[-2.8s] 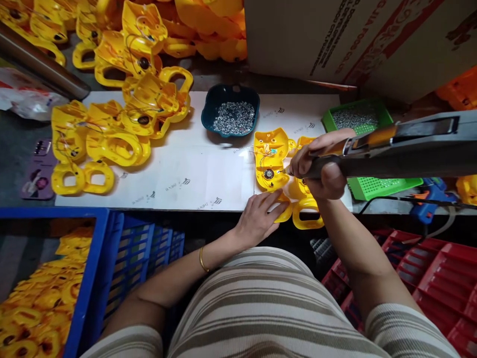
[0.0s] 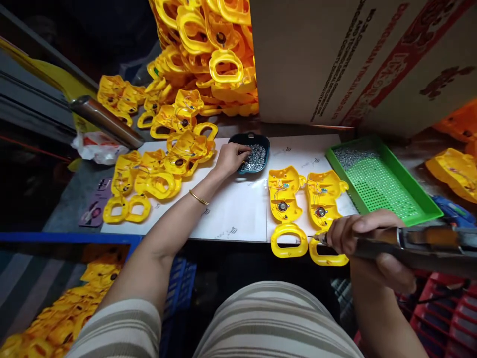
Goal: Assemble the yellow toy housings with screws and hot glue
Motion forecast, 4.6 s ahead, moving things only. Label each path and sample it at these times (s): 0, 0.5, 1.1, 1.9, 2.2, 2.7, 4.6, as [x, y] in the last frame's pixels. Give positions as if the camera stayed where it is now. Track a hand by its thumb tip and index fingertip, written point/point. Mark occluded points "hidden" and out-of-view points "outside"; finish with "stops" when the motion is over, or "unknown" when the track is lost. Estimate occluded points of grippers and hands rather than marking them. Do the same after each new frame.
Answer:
grey electric screwdriver: [402, 247] [403, 245] [392, 240] [377, 236] [377, 233] [365, 229] outside
left hand: [249, 153]/[252, 151] [248, 151]/[249, 149] [297, 230]/[293, 223] [293, 235]/[296, 239] [293, 236]/[292, 246] [294, 237]/[292, 223] [282, 214]/[268, 188]
right hand: [382, 259]/[361, 231] [389, 260]/[367, 231] [430, 263]/[389, 230] [398, 255]/[366, 225] [365, 243]/[344, 220] [372, 244]/[338, 216] [420, 196]/[421, 179]

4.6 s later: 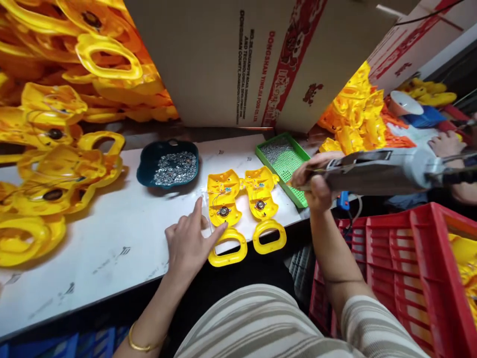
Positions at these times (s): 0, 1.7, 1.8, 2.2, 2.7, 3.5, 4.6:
grey electric screwdriver: [369, 172] [336, 174] stops
blue hot glue gun: [344, 200] hidden [376, 263] [305, 228] [303, 228] [304, 228] [302, 222]
yellow toy housing: [225, 213] [203, 203] stops
yellow toy housing: [262, 206] [226, 230] stops
left hand: [224, 221]/[204, 199] [224, 243]/[227, 212] [252, 241]/[246, 201] [270, 234]/[258, 197] stops

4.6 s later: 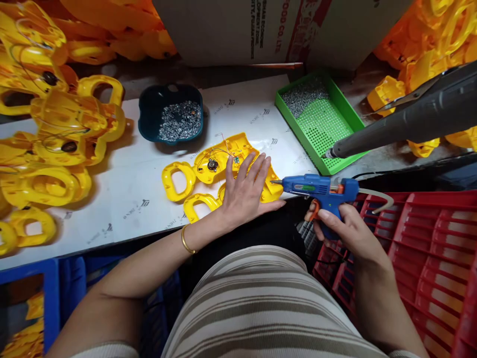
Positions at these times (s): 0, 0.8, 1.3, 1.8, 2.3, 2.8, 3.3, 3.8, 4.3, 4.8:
blue hot glue gun: [324, 191] [293, 149] [288, 149] [286, 149] [287, 148] [288, 153] [428, 212] [405, 156] [403, 164] [392, 162]
yellow toy housing: [212, 165] [206, 164] [203, 165] [202, 165] [202, 164] [202, 166] [202, 165] [203, 165] [213, 159] [212, 161]
left hand: [284, 201]/[272, 159] [256, 162]/[238, 129] [256, 161]/[239, 129] [256, 161]/[240, 129] [256, 160]/[240, 129] [255, 161]/[238, 128] [254, 158]/[240, 122] [248, 155]/[236, 122] [236, 184]/[213, 148] [234, 203]/[222, 184]
right hand: [320, 210]/[311, 217] [289, 167]/[288, 178] [283, 165]/[294, 183] [282, 166]/[298, 185] [282, 166]/[299, 186] [287, 168]/[288, 185] [406, 222]/[390, 213] [403, 156]/[384, 168] [379, 173]/[380, 177] [260, 163]/[262, 161]

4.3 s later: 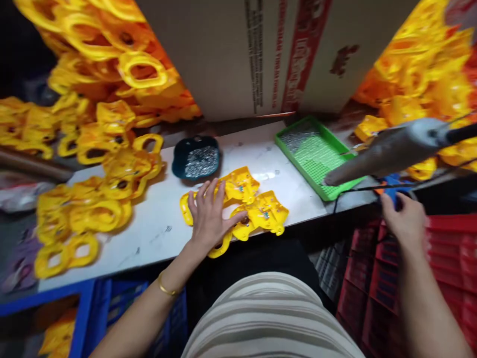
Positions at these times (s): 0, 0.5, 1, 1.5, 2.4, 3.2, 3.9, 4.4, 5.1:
blue hot glue gun: [395, 188] [371, 190] stops
yellow toy housing: [247, 220] [241, 222] [244, 223] [250, 219] [252, 215] [254, 214] [249, 221] [248, 222] [240, 243]
left hand: [243, 211]/[224, 183] [241, 229]/[231, 212] [250, 219]/[245, 209] [256, 209]/[252, 207] [271, 207]/[273, 206] [271, 204]/[271, 207] [276, 206]/[276, 210] [276, 210]/[276, 213] [268, 229]/[266, 227]
right hand: [375, 197]/[379, 201] [261, 193]/[263, 191] [264, 201]/[263, 201] [268, 194]/[266, 194] [280, 199]/[275, 190] [291, 190]/[284, 185] [286, 207]/[276, 200] [282, 206]/[274, 203] [268, 225]/[260, 217]

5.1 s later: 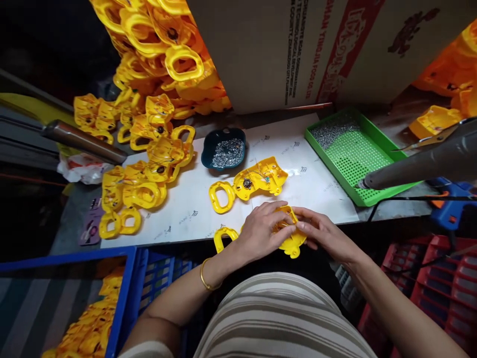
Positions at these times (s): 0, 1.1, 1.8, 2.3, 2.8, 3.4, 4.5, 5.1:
yellow toy housing: [248, 183] [248, 183] [252, 181] [253, 180] [253, 181] [252, 184] [248, 187] [231, 238]
yellow toy housing: [262, 237] [260, 227] [260, 227] [260, 227] [260, 227] [260, 227] [260, 227] [245, 246]
left hand: [294, 227]/[292, 225] [275, 207]/[272, 195] [273, 169]/[275, 169] [275, 174]/[276, 176] [279, 172]/[280, 173] [280, 172]/[280, 175] [275, 173]/[275, 175] [267, 222]/[265, 202]
right hand: [295, 223]/[285, 214] [265, 164]/[263, 163] [272, 160]/[275, 164] [278, 163]/[277, 167] [277, 162]/[283, 167] [289, 169]/[285, 168] [275, 169]/[274, 166] [262, 213]/[256, 199]

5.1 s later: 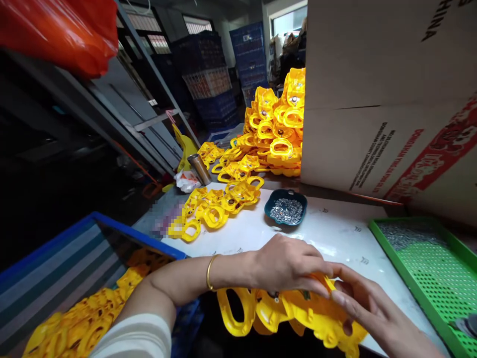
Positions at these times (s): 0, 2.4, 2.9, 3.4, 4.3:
yellow toy housing: [229, 202] [229, 202] [229, 202] [233, 204] [280, 251]
left hand: [334, 299]/[330, 274] outside [262, 249]/[264, 242] [237, 224]/[227, 209] [267, 267]/[268, 273]

